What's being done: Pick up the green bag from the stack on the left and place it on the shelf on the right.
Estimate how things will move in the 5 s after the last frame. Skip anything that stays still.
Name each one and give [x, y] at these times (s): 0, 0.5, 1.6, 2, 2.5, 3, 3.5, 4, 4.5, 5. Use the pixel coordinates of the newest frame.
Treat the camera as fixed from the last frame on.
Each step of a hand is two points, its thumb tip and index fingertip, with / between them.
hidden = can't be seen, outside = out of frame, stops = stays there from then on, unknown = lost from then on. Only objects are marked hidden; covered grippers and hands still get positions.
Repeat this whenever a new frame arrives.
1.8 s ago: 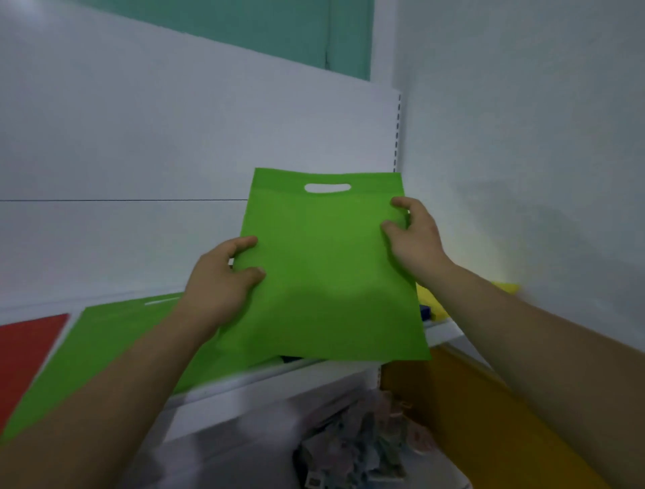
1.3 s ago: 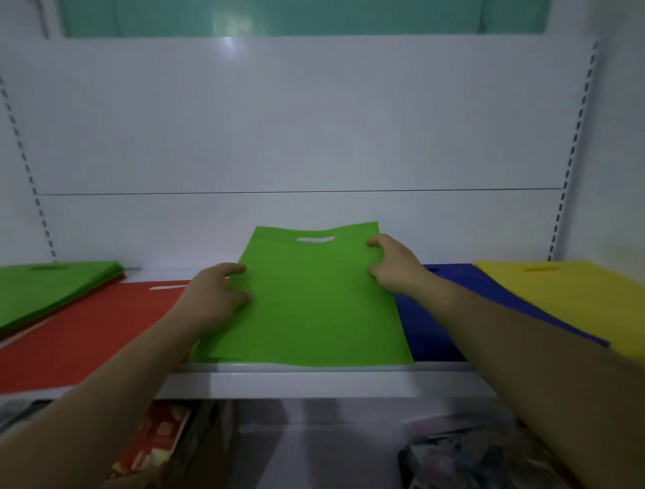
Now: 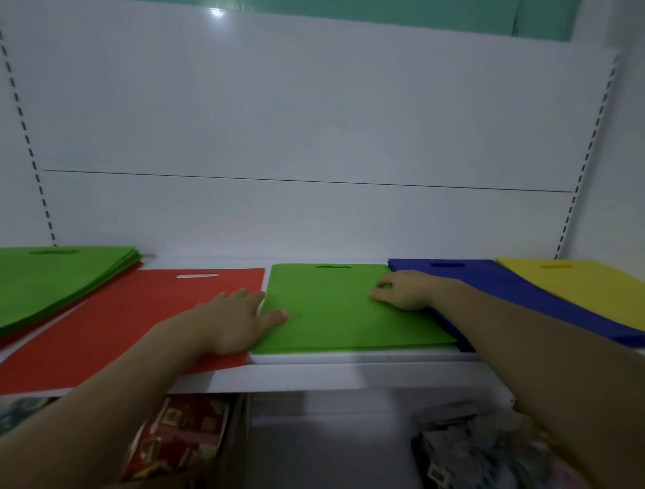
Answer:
green non-woven bag: [338, 305] [336, 306] [280, 279] stops
green non-woven bag: [45, 280] [45, 280] [45, 280] [45, 280] [50, 304] [67, 280] [10, 265] outside hidden hidden
left hand: [298, 311]/[270, 291] [293, 303]/[271, 294] outside outside outside outside outside outside unknown
right hand: [367, 291]/[377, 286] [363, 289]/[375, 280] [29, 292]/[74, 265] [15, 279]/[62, 257] [85, 272]/[125, 260] [86, 234]/[95, 202] [14, 180]/[16, 148] unknown

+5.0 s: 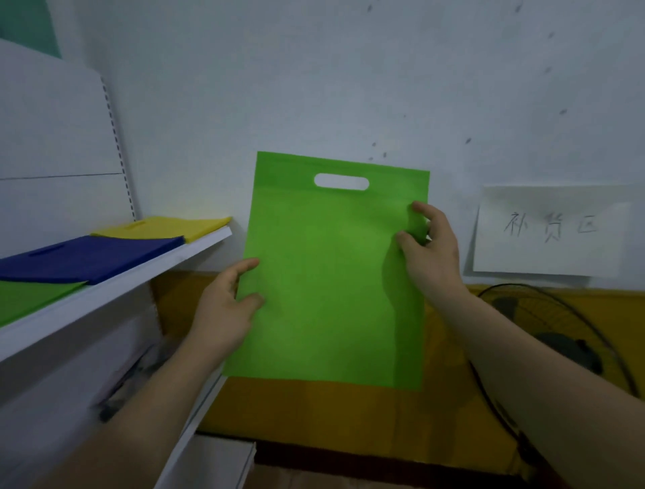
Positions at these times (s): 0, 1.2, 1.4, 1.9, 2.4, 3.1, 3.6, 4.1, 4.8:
green non-woven bag: [333, 272] [244, 226] [181, 231] outside outside outside outside outside outside
left hand: [261, 296]/[263, 259] [209, 241]/[202, 219] [143, 252]/[133, 223] outside outside outside outside outside unknown
right hand: [400, 232]/[411, 202] [280, 194]/[281, 179] [224, 194]/[224, 176] [63, 204]/[60, 182] outside outside outside outside outside

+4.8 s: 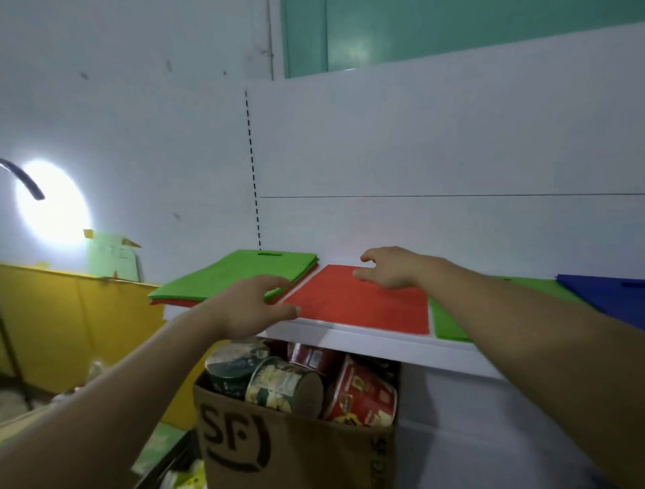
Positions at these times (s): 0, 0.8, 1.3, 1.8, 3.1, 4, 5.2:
green non-woven bag: [240, 275] [240, 275] [254, 286] [256, 274] hidden hidden [579, 304]
left hand: [301, 306]/[294, 276] [183, 284]/[184, 266] [212, 281]/[214, 266] [207, 270]/[212, 252] unknown
right hand: [351, 272]/[361, 256] [262, 269]/[284, 260] [287, 265]/[310, 269] [281, 225]/[286, 212] unknown

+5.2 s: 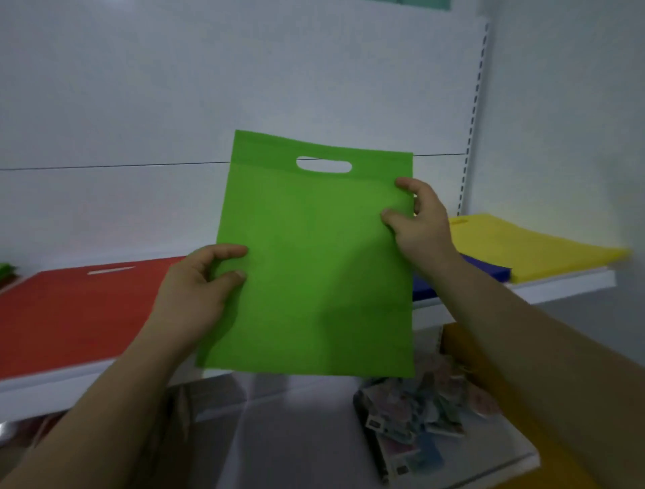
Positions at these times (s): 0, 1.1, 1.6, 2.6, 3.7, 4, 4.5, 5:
green non-woven bag: [314, 260] [256, 294] [262, 287] [273, 276] stops
green non-woven bag: [5, 270] [5, 270] [5, 270] [5, 270] outside outside outside outside
left hand: [243, 273]/[249, 250] [194, 348]/[212, 294] [201, 341]/[211, 294] outside outside outside outside outside
right hand: [386, 211]/[395, 180] [277, 261]/[292, 250] [281, 259]/[303, 256] [20, 284]/[64, 258] outside outside outside unknown

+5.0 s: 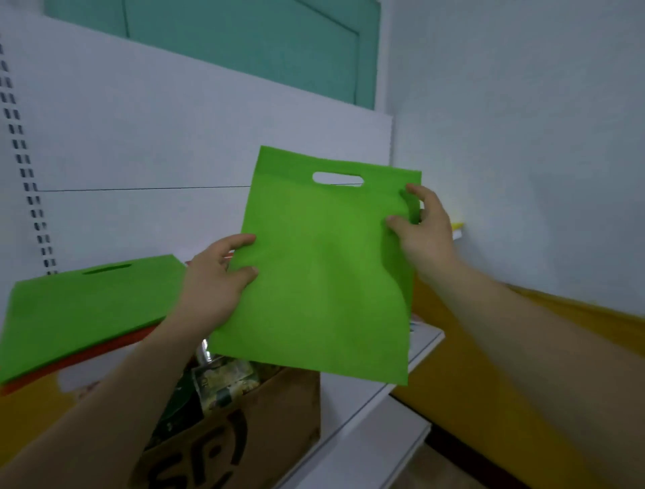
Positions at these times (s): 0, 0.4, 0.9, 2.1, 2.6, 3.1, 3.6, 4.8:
green non-woven bag: [324, 267] [498, 291] [562, 288] [509, 236] [384, 226] [315, 262] [310, 266] [302, 254]
left hand: [258, 269]/[260, 233] [434, 298]/[432, 267] [494, 283]/[499, 258] [478, 230]/[478, 214] [380, 220]/[377, 203] [337, 244]/[314, 230] [344, 253]/[320, 241] [351, 245]/[329, 236]
right hand: [389, 217]/[402, 186] [601, 231]/[608, 200] outside [563, 204]/[569, 190] [429, 194]/[431, 182] [352, 221]/[342, 208] [342, 237]/[334, 228] [336, 232]/[327, 225]

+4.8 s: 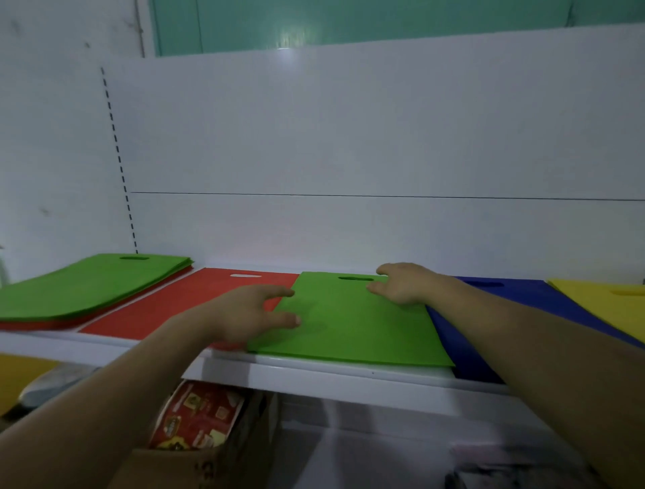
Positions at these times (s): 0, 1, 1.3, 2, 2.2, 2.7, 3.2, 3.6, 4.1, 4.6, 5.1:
green non-woven bag: [93, 283] [93, 283] [93, 283] [93, 283] [99, 295] [56, 267] [6, 288] outside hidden hidden hidden
left hand: [301, 318]/[298, 288] outside outside [28, 282]/[44, 263] [34, 290]/[48, 275] [7, 272]/[23, 246] outside/[4, 229] outside/[5, 283] unknown
right hand: [365, 283]/[377, 266] [100, 288]/[142, 268] [75, 284]/[118, 263] [140, 267]/[178, 263] [142, 271]/[172, 268] [97, 220]/[117, 214] [71, 227]/[81, 196] unknown

